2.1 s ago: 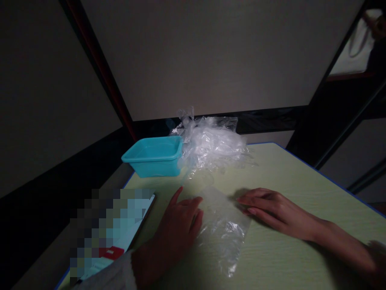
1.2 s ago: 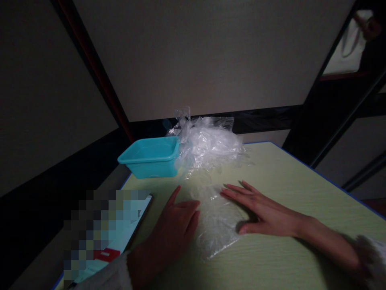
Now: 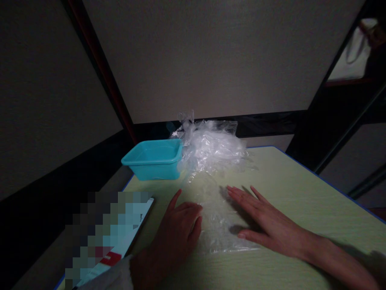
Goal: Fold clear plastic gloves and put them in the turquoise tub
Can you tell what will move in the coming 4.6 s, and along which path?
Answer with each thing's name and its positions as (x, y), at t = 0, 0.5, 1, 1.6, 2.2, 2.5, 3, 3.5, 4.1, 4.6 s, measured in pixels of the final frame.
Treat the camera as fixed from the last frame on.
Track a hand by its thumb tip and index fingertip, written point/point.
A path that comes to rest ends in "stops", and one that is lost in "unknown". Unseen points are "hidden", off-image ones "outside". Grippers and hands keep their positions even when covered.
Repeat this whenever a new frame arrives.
left hand: (198, 216)/(206, 218) (197, 216)/(202, 202) (198, 216)/(203, 200) (200, 218)/(205, 203) (196, 215)/(203, 208) (201, 220)/(206, 208) outside/(231, 235) outside/(229, 239) (224, 284)/(226, 230) (219, 263)/(225, 240)
right hand: (237, 237)/(226, 192) (234, 242)/(223, 196) stops

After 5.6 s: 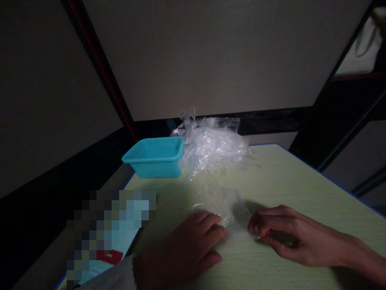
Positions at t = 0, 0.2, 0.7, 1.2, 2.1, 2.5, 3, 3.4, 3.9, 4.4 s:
clear plastic glove: (227, 218) (227, 218) (224, 218) (224, 213) (225, 207) (223, 203) (229, 220) (228, 221) (228, 221) (230, 218)
left hand: (221, 264)/(228, 239) (223, 266)/(228, 239) (216, 246)/(223, 224) (205, 225)/(213, 216) (201, 206)/(206, 212) (198, 204)/(191, 186) (206, 226)/(200, 201) (196, 211)/(195, 194) (195, 212)/(199, 191) (196, 212)/(204, 195)
right hand: (267, 238)/(261, 248) (263, 236)/(249, 239) (251, 229)/(241, 228) (253, 226)/(238, 224) (242, 202)/(252, 217) (241, 196)/(246, 206) (245, 205)/(248, 207) (249, 205)/(251, 207) (247, 203)/(248, 205) (250, 204)/(248, 204)

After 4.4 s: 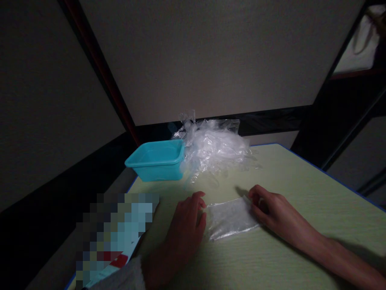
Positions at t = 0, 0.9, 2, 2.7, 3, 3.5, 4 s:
clear plastic glove: (232, 220) (234, 222) (227, 232) (227, 238) stops
left hand: (198, 214)/(206, 198) (231, 275)/(233, 226) (228, 256)/(231, 217) outside/(246, 237) outside/(247, 242) (233, 275)/(245, 256) outside/(252, 279)
right hand: (252, 206)/(251, 205) (240, 246)/(229, 201) (246, 264)/(218, 208) (247, 265)/(219, 204) unknown

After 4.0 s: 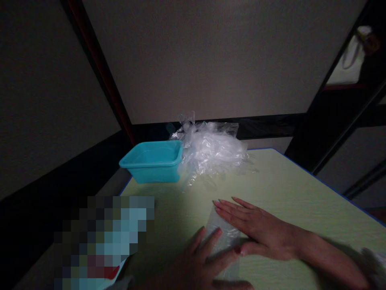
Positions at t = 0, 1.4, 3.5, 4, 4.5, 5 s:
clear plastic glove: (224, 242) (227, 241) (212, 247) (215, 245) (222, 239) (221, 235)
left hand: outside/(251, 288) (212, 250)/(217, 256) (194, 225)/(205, 214) (202, 234)/(213, 228) (205, 237)/(211, 234) (208, 228)/(203, 213)
right hand: (239, 258)/(216, 212) (232, 215)/(235, 202) unknown

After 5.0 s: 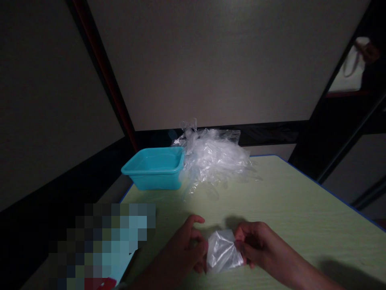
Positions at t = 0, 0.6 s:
left hand: (209, 242)/(204, 225) (206, 257)/(202, 217)
right hand: (233, 244)/(240, 251) (234, 245)/(239, 239)

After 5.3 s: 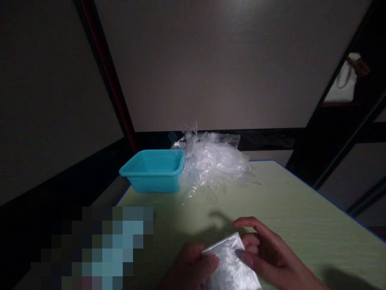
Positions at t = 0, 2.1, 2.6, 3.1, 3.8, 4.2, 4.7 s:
clear plastic glove: (231, 264) (230, 264) (230, 263) (232, 262) (232, 259) (235, 253) (235, 252)
left hand: (213, 260)/(211, 260) (224, 277)/(223, 275) (224, 274)/(216, 263) unknown
right hand: (241, 253)/(230, 231) (241, 267)/(231, 250) (241, 264)/(231, 251) (241, 259)/(230, 247) (241, 252)/(233, 243) (241, 247)/(231, 237) (241, 244)/(232, 237)

